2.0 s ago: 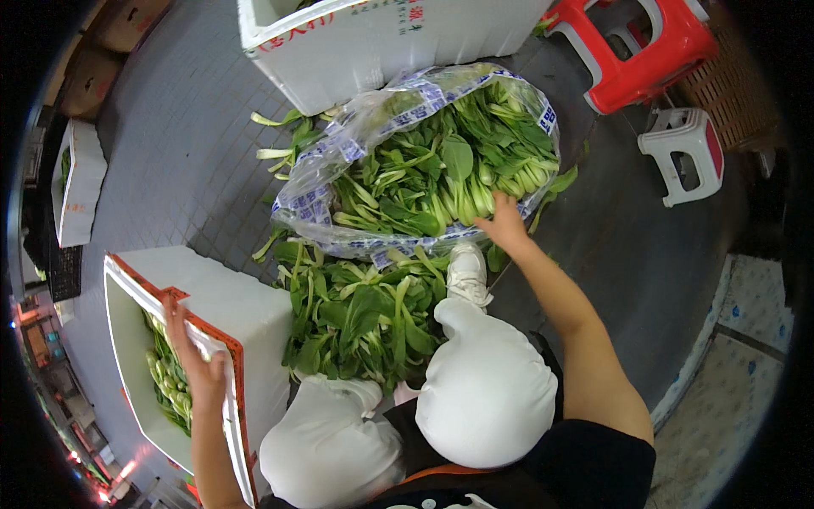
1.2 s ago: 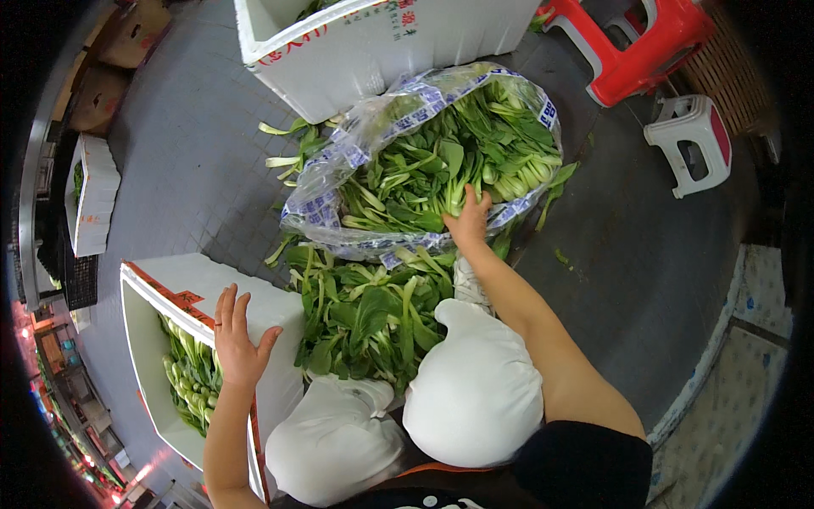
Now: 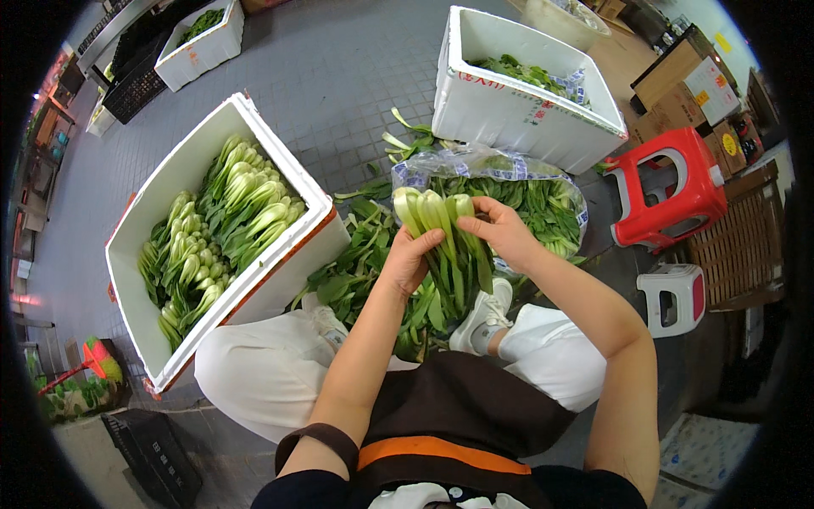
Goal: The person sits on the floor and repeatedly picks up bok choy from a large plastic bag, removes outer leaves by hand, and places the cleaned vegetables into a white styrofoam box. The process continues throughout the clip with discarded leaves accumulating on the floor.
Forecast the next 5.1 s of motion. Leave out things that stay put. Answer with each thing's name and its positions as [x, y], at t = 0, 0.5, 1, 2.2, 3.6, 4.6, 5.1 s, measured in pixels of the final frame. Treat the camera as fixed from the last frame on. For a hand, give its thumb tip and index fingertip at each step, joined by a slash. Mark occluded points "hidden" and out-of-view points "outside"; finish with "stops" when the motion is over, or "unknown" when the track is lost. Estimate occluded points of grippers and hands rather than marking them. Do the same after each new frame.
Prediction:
bunch of bok choy: [445, 233] [440, 232] [419, 247] [422, 263] [443, 254] [437, 262] [439, 251]
left hand: [444, 230]/[440, 210] [432, 227]/[432, 209] [400, 238]/[421, 222] [423, 268]/[431, 247] [407, 216]/[440, 228] [444, 259]/[437, 237] [428, 243]/[432, 227]
right hand: [463, 219]/[458, 205] [461, 219]/[458, 201] [461, 227]/[457, 206] [448, 250]/[447, 244] [481, 198]/[466, 199] [463, 243]/[461, 229] [440, 226]/[439, 216]

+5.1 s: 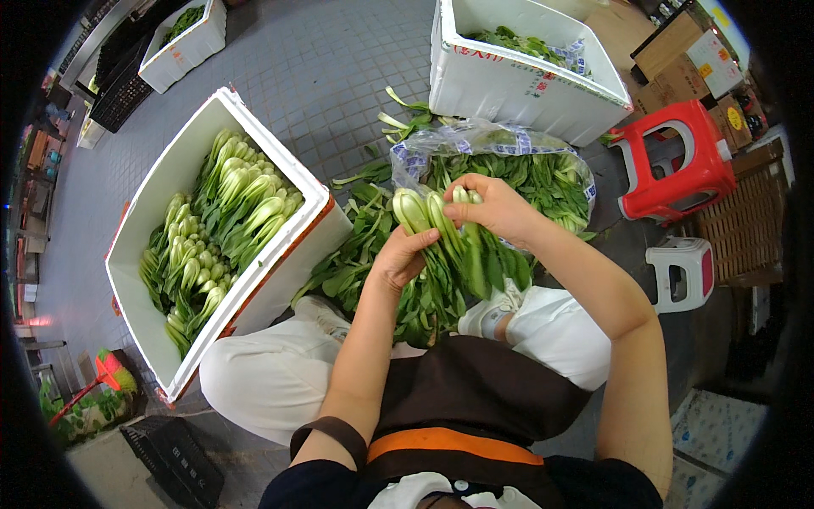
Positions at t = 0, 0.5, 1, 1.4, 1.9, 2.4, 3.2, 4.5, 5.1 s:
bunch of bok choy: [448, 237] [438, 219] [312, 102] [161, 206] [235, 155] [241, 145] [218, 154] [218, 154] hidden
left hand: [436, 229]/[440, 211] [462, 227]/[451, 199] [324, 124]/[314, 79] [168, 217]/[146, 188] [233, 163]/[219, 135] [241, 144]/[215, 132] [216, 156]/[209, 149] [212, 156]/[203, 154] [238, 153]/[222, 156]
right hand: [448, 211]/[447, 200] [449, 205]/[440, 161] [490, 177]/[478, 137] [494, 189]/[487, 175] [533, 165]/[532, 164] [538, 190]/[533, 183] [551, 250]/[550, 250] [531, 267]/[528, 265] [524, 261]/[522, 261]

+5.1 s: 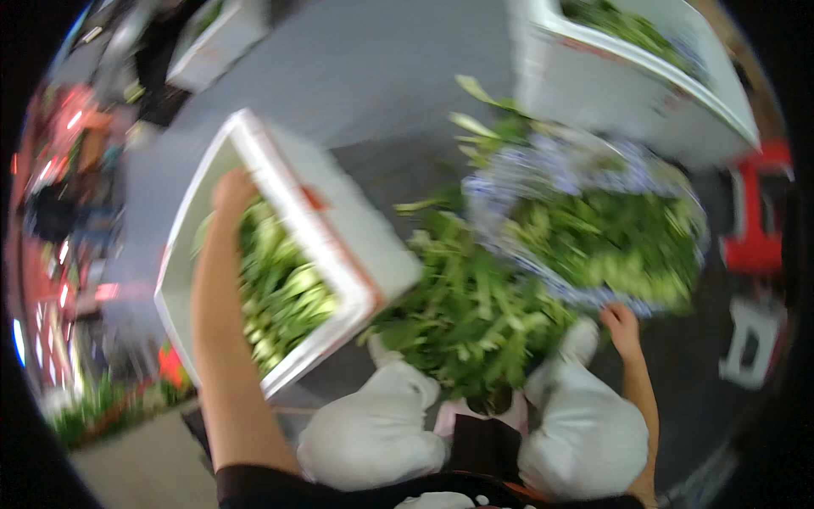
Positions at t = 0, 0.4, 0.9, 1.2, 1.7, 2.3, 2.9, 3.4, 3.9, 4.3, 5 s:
bunch of bok choy: hidden hidden hidden hidden hidden hidden hidden hidden hidden [519, 339] [540, 245]
large clear plastic bag with blue print: [588, 227] [588, 227] [612, 223] [605, 220] [616, 216] [596, 225] [603, 223] stops
loose bok choy leaf: hidden hidden [259, 211] [495, 391] hidden hidden hidden hidden hidden hidden hidden
small bok choy: hidden hidden hidden hidden hidden hidden [500, 256] [531, 247] [518, 213] [513, 231] hidden
left hand: [278, 174]/[262, 177] [252, 168]/[247, 164] [224, 124]/[228, 120] [523, 377]/[518, 365] [583, 123]/[571, 106] [489, 233]/[495, 225] [502, 241]/[485, 216] [524, 232]/[528, 218] [534, 228]/[541, 191] [504, 345]/[525, 328] [557, 229]/[554, 216]
right hand: [611, 319]/[609, 317] [654, 280]/[653, 273] [681, 164]/[682, 153] [660, 182]/[656, 178] [568, 277]/[564, 272] [555, 256]/[562, 236] [564, 279]/[565, 273] [560, 267]/[558, 270] [589, 294]/[580, 278] [572, 292]/[571, 290] [555, 269]/[564, 260]

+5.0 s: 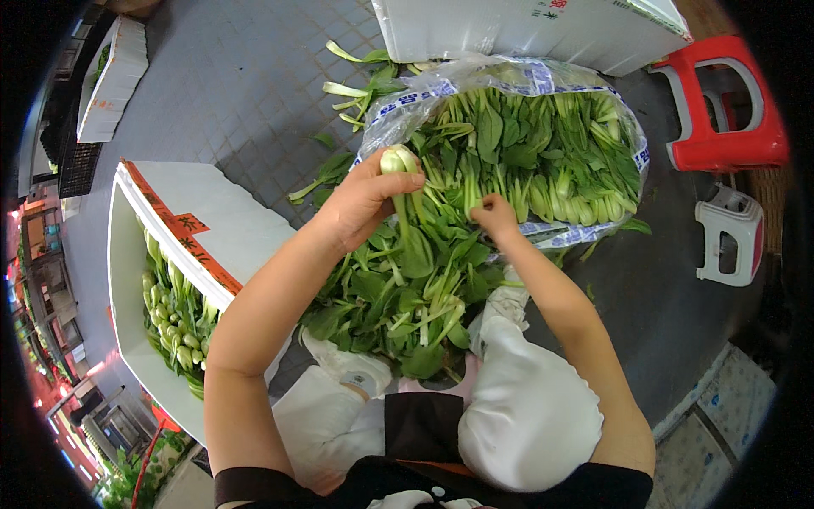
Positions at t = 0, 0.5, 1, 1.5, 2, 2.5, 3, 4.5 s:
bunch of bok choy: [406, 201] [416, 211] [438, 242] [427, 232] [431, 243] [424, 242] [431, 251] [446, 288]
left hand: [417, 177]/[417, 163] [410, 169]/[443, 163] [451, 230]/[448, 204] [438, 249]/[430, 204] [436, 264]/[441, 222] [432, 230]/[429, 205] [442, 239]/[442, 211] [448, 313]/[469, 286]
right hand: [471, 212]/[482, 200] [552, 202]/[559, 176] [480, 242]/[466, 207] [447, 247]/[444, 229] [457, 262]/[448, 244] [470, 238]/[465, 213] [473, 242]/[464, 218] [516, 212]/[499, 207]

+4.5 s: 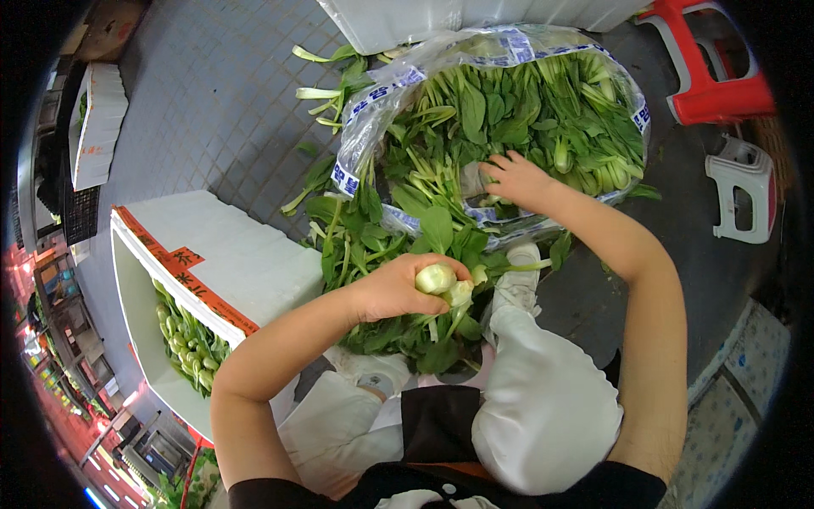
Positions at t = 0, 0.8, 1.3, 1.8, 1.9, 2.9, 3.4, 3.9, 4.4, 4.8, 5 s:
bunch of bok choy: [441, 288] [418, 238] [420, 253] [422, 270] [417, 246] [417, 232] [389, 205] [413, 218] [426, 242] [442, 254] [435, 250]
left hand: [445, 314]/[466, 282] [415, 219]/[403, 198] [422, 248]/[425, 200] [423, 301]/[442, 254] [433, 273]/[438, 216] [435, 253]/[432, 200] [408, 210]/[394, 167] [434, 245]/[424, 167] [431, 247]/[412, 170] [440, 256]/[417, 177] [445, 260]/[410, 178]
right hand: [514, 191]/[496, 188] [456, 236]/[457, 215] [461, 248]/[468, 220] [455, 276]/[449, 252] [496, 205]/[511, 187] [534, 231]/[518, 208] [508, 213]/[482, 202] [520, 277]/[501, 260] [455, 235]/[457, 198] [482, 221]/[476, 192] [479, 242]/[467, 207]

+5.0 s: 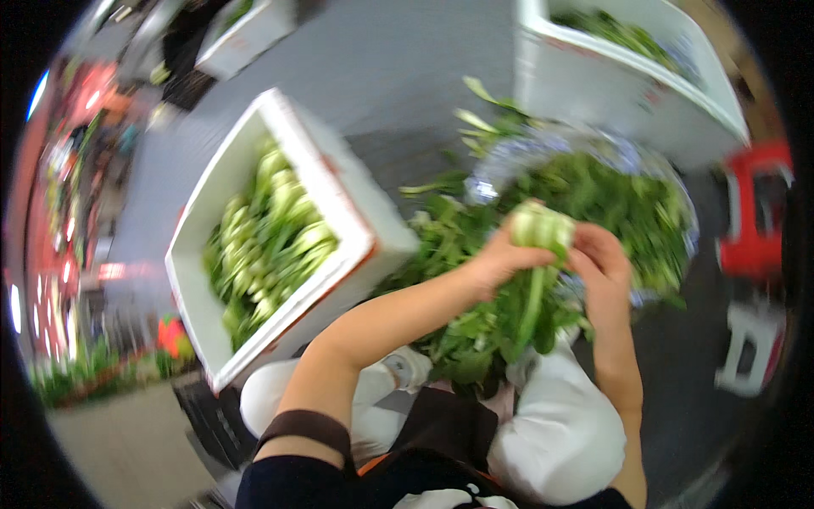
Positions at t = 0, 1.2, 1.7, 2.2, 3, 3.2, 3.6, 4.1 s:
bunch of bok choy: [539, 255] [201, 273] [219, 246] hidden hidden hidden hidden hidden
left hand: [551, 257]/[539, 204] [202, 272]/[178, 271] [226, 240]/[200, 251] [209, 222]/[192, 207] [479, 283]/[489, 257] [473, 240]/[472, 225] [470, 300]/[473, 292] [459, 290]/[463, 273]
right hand: [573, 256]/[575, 230] [632, 286]/[632, 288] [643, 318]/[644, 323] [603, 277]/[604, 271] [587, 257]/[593, 252] [589, 276]/[606, 265] [588, 277]/[604, 266] [497, 322]/[491, 315]

